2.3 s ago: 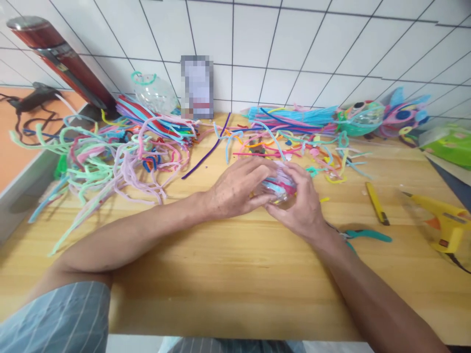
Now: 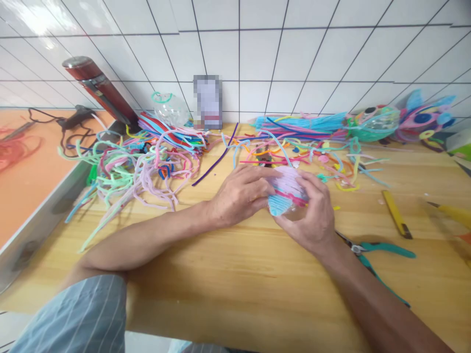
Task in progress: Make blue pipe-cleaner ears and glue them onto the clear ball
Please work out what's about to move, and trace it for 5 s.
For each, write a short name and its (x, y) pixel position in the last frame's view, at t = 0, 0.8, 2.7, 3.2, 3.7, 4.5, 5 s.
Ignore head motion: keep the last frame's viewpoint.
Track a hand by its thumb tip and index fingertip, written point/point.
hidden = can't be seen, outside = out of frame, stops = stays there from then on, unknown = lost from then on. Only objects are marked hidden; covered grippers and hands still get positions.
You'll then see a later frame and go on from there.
clear plastic ball with blue pipe-cleaner ears: (286, 193) (282, 193) (278, 187) (277, 186) (279, 186) (278, 190) (275, 182)
left hand: (276, 199)/(270, 195) (275, 189)/(271, 188) (277, 200)/(268, 167) (278, 198)/(269, 176) (282, 206)/(271, 172) (283, 209)/(275, 173) (275, 189)/(270, 170)
right hand: (271, 207)/(296, 178) (275, 203)/(291, 175) (302, 185)/(291, 175) (302, 183)/(293, 175) (300, 184)/(294, 179) (300, 181)/(307, 182) (302, 179)/(304, 176)

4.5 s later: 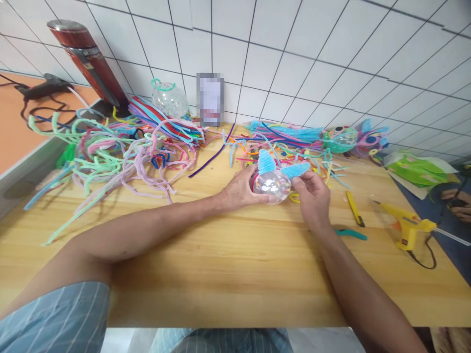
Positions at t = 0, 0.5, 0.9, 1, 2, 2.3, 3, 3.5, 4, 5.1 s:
clear plastic ball with blue pipe-cleaner ears: (272, 184) (270, 177) (271, 175) (270, 176) (268, 179) (268, 178) (267, 176) (271, 181) (270, 178) (267, 171)
left hand: (277, 200)/(270, 169) (274, 180)/(265, 167) (273, 171)/(267, 162) (273, 171)/(265, 165) (273, 195)/(263, 168) (271, 196)/(263, 168) (269, 194)/(263, 165) (265, 201)/(263, 164) (265, 197)/(260, 163) (270, 184)/(262, 163)
right hand: (291, 177)/(296, 179) (294, 175)/(293, 174) (284, 183)/(285, 178) (283, 185)/(284, 179) (278, 189)/(277, 170) (271, 190)/(278, 174) (272, 187)/(279, 171) (275, 194)/(297, 167) (276, 190)/(284, 167) (273, 181)/(277, 165)

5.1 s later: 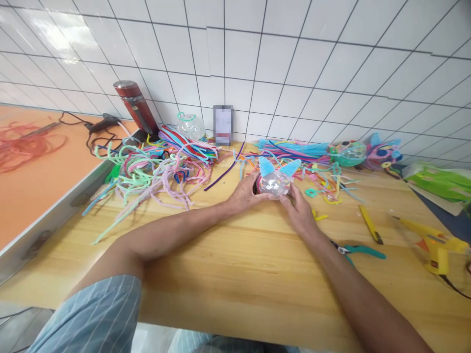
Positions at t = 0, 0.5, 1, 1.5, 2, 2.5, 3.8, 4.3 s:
left hand: (278, 197)/(270, 177) (273, 192)/(262, 164) outside/(350, 308) (245, 211)/(240, 217) (266, 197)/(252, 169) (268, 193)/(266, 172) (286, 261)/(285, 249) (287, 259)/(285, 249)
right hand: (280, 194)/(285, 179) (284, 193)/(294, 176) (268, 312)/(261, 291) (350, 301)/(328, 266) (288, 197)/(294, 179) (276, 191)/(286, 178) (242, 266)/(235, 255) (241, 291)/(235, 248)

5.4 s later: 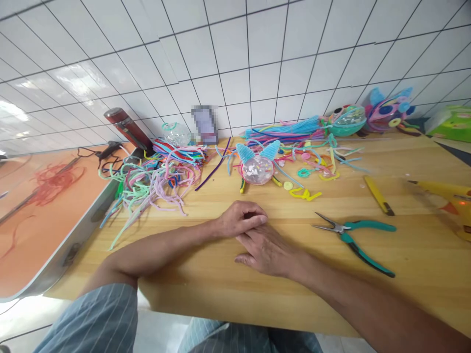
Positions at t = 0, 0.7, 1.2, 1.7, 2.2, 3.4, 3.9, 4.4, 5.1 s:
left hand: (266, 219)/(265, 222) (265, 213)/(260, 222) (268, 215)/(257, 225) (268, 215)/(261, 236) (260, 224)/(279, 232) (260, 235)/(277, 233) stops
right hand: (235, 261)/(235, 240) (243, 244)/(243, 240) (243, 244)/(244, 237) (241, 247)/(243, 243) (239, 244)/(235, 243) (238, 249)/(236, 250) (236, 247)/(236, 252) (236, 246)/(236, 252) (237, 248)/(239, 249)

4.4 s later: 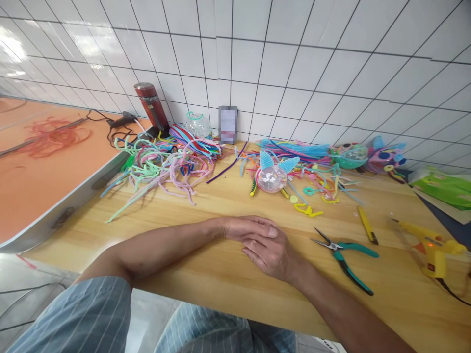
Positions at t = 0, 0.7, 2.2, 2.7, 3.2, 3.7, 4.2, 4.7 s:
yellow hot glue gun: (436, 245) (436, 245) (436, 243) (432, 225) (370, 204) (322, 188) (313, 194) (318, 190)
left hand: (276, 235)/(282, 240) (276, 235)/(282, 237) (278, 244)/(284, 242) (280, 243)/(282, 240) (269, 158)/(264, 169) (293, 158)/(296, 152) (283, 164)/(282, 165) (284, 164)/(285, 167)
right hand: (244, 243)/(242, 248) (242, 245)/(243, 246) (424, 245)/outside (398, 222)/(427, 247) unknown

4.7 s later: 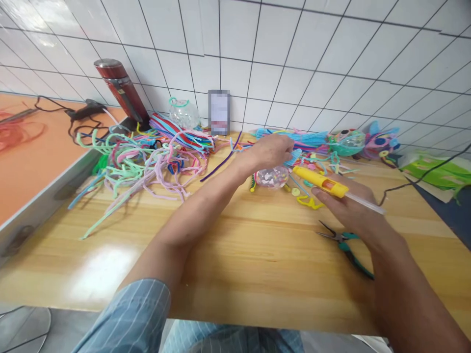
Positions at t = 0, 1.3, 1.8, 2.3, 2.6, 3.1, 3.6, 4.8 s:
yellow hot glue gun: (322, 182) (313, 178) stops
right hand: (313, 188)/(315, 188) (302, 185)/(303, 184) (302, 184)/(303, 179) stops

